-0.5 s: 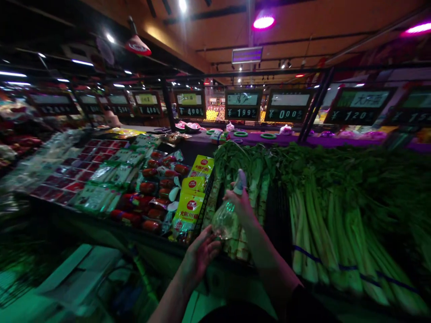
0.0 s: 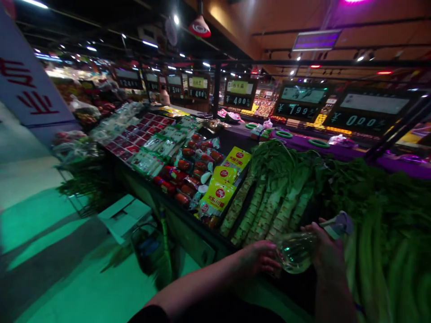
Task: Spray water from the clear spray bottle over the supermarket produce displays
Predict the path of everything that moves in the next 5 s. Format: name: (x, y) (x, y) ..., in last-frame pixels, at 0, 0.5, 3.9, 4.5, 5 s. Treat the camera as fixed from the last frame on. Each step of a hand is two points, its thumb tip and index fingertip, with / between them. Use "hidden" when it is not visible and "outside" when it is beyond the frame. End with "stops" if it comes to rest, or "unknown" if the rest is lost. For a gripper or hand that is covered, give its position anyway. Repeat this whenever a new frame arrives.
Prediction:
clear spray bottle: (304, 247) (218, 213) (103, 173) (70, 174) (74, 178)
left hand: (276, 247)/(279, 248) (201, 232)/(206, 227) (83, 179)/(100, 181) (66, 189)/(78, 189) (70, 190)/(82, 191)
right hand: (309, 221)/(316, 218) (213, 194)/(220, 186) (109, 159)/(116, 163) (71, 162)/(86, 160) (80, 164)/(94, 164)

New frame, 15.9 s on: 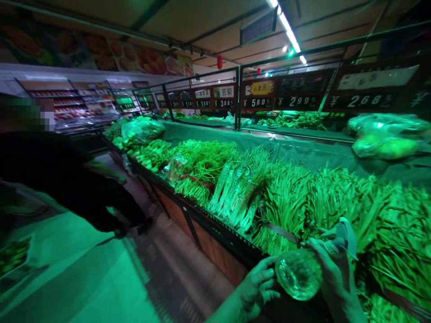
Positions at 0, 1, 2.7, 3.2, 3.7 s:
clear spray bottle: (307, 267) (179, 199) (168, 226) (211, 237) (190, 222)
left hand: (274, 273)/(278, 260) (166, 213)/(176, 209) (168, 224)/(178, 231) unknown
right hand: (308, 237)/(317, 229) (173, 186)/(179, 180) (162, 217)/(170, 206) (208, 230)/(226, 220) (188, 208)/(209, 195)

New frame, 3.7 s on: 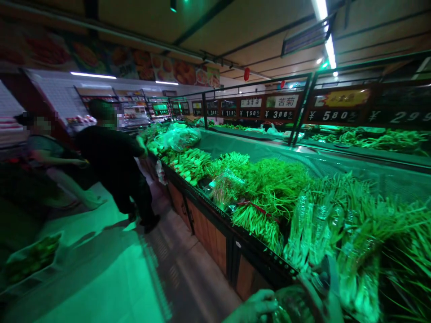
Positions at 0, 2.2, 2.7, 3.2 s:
clear spray bottle: (301, 301) (204, 202) (183, 196) (182, 206)
left hand: (276, 306)/(279, 301) (187, 199)/(198, 204) (175, 203)/(180, 204) (165, 203)/(174, 207)
right hand: (298, 276)/(322, 252) (213, 188)/(232, 189) (186, 184)/(194, 181) (191, 193)/(209, 196)

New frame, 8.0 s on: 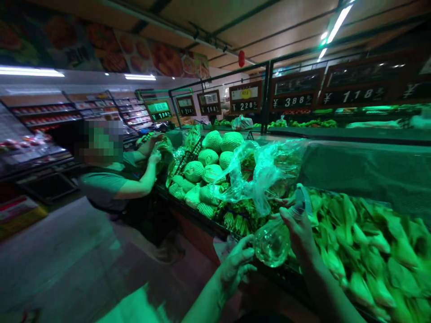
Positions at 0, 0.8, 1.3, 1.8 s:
clear spray bottle: (278, 236) (212, 210) (167, 192) (199, 177)
left hand: (251, 247)/(253, 234) (194, 226)/(203, 215) (157, 212)/(161, 204) (183, 185)/(193, 183)
right hand: (277, 204)/(277, 197) (209, 192)/(216, 185) (162, 179)/(169, 176) (200, 159)/(210, 159)

